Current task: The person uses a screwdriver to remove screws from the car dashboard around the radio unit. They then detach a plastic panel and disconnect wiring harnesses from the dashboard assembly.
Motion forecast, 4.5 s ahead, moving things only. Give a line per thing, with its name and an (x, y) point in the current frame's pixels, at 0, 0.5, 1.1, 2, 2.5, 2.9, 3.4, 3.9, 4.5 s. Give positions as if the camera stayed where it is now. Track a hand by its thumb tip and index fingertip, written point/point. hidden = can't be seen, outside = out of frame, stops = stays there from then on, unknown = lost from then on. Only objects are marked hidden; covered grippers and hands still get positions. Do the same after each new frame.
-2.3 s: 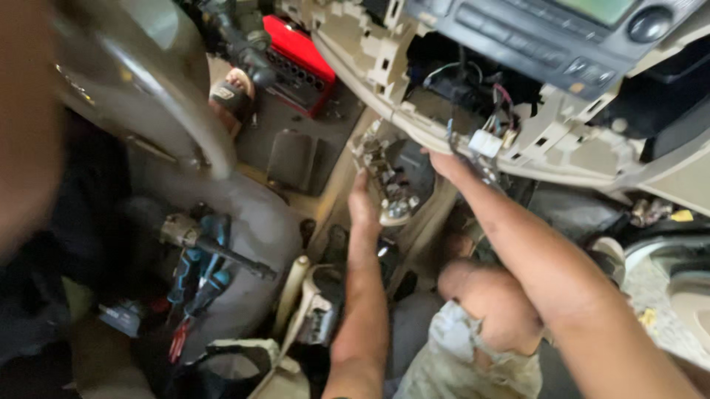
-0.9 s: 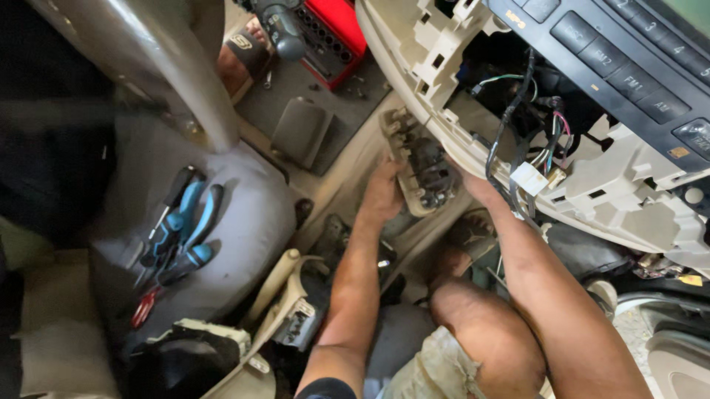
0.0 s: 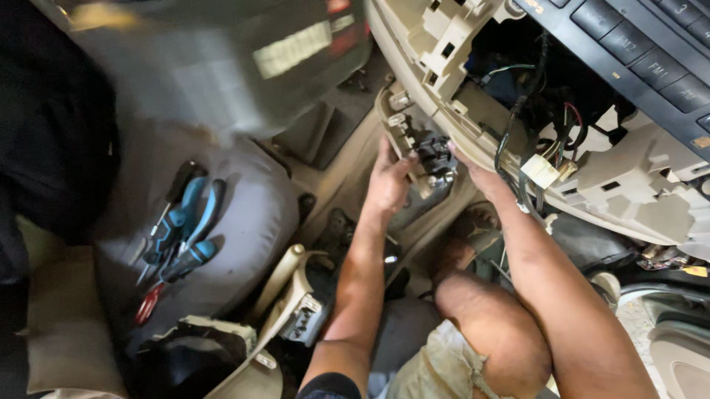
cordless impact driver: (238, 55) (350, 22) outside hidden hidden hidden hidden hidden hidden
left hand: (416, 157)/(406, 125) (420, 150)/(401, 120) (436, 149)/(412, 111) (437, 148)/(415, 112) (438, 150)/(416, 116) (434, 148)/(419, 119) (422, 143)/(419, 125) (411, 153)/(414, 138) (408, 154)/(411, 145)
right hand: (447, 142)/(451, 124) (450, 151)/(460, 131) (481, 137)/(491, 107) (500, 166)/(497, 145) (503, 148)/(502, 123) (499, 158)/(494, 128) (487, 175)/(490, 152) (468, 168)/(467, 157) (466, 170)/(461, 152)

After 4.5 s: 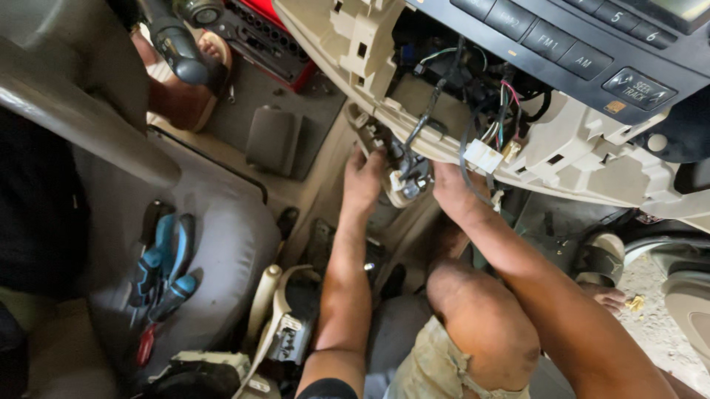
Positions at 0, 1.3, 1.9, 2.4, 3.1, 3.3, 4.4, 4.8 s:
cordless impact driver: hidden (130, 295) (119, 307) stops
blue and black screwdriver: (145, 277) (145, 277) (143, 279) outside hidden hidden hidden hidden
left hand: (380, 151)/(382, 141) (383, 151)/(371, 129) (390, 159)/(370, 128) (389, 160)/(370, 129) (394, 161)/(374, 127) (398, 163)/(374, 129) (418, 160)/(389, 127) (412, 168)/(409, 124)
right hand: (437, 158)/(428, 141) (438, 167)/(424, 144) (440, 160)/(439, 149) (437, 156)/(429, 131) (454, 174)/(448, 160) (410, 186)/(437, 155) (430, 183)/(449, 142) (442, 171)/(453, 137)

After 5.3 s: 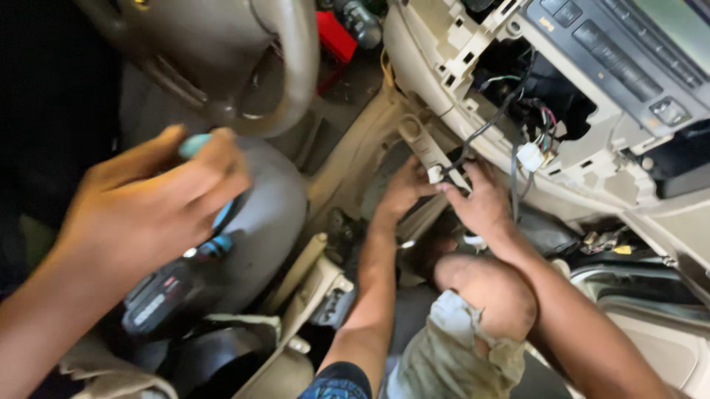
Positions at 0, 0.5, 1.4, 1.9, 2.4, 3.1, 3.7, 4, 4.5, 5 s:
blue and black screwdriver: (197, 147) (231, 213) (288, 154) hidden hidden hidden hidden hidden (224, 231) (224, 231)
left hand: (443, 186)/(434, 148) (444, 167)/(431, 136) (272, 132)/(289, 128) (443, 141)/(409, 114) (434, 151)/(404, 123) (399, 158)/(384, 139) (388, 158)/(389, 144) (395, 160)/(384, 142) (403, 163)/(382, 141) (409, 164)/(383, 139)
right hand: (443, 185)/(461, 161) (466, 183)/(488, 159) (474, 158)/(475, 153) (490, 163)/(490, 148) (471, 160)/(467, 151) (451, 175)/(446, 183) (443, 191)/(442, 189) (442, 191)/(440, 178) (448, 180)/(452, 177) (451, 178)/(453, 172)

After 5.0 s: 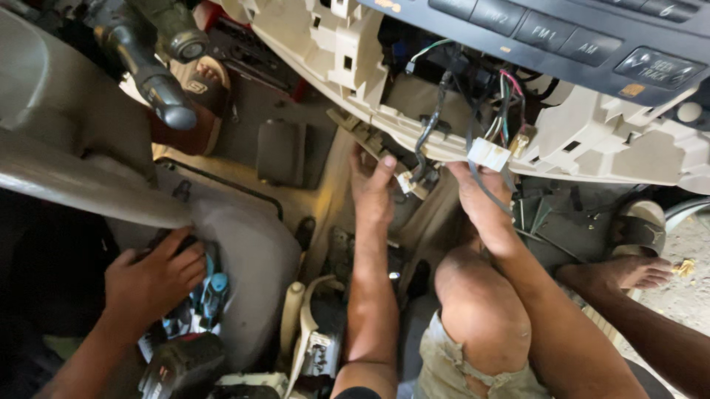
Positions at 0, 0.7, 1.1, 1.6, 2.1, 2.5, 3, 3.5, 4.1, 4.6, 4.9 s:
left hand: (391, 161)/(363, 135) (403, 163)/(361, 130) (386, 153)/(376, 139) (396, 157)/(374, 136) (384, 153)/(386, 146) (382, 153)/(386, 149) (385, 157)/(377, 138) (384, 157)/(377, 137) (368, 155)/(384, 139) stops
right hand: (449, 158)/(453, 149) (455, 155)/(460, 155) (452, 158)/(460, 145) (455, 156)/(460, 144) (469, 150)/(470, 144) (464, 155)/(469, 142) (457, 160)/(461, 144) (449, 165)/(448, 155) (450, 162)/(452, 154) (458, 183)/(450, 166) (467, 175)/(448, 161)

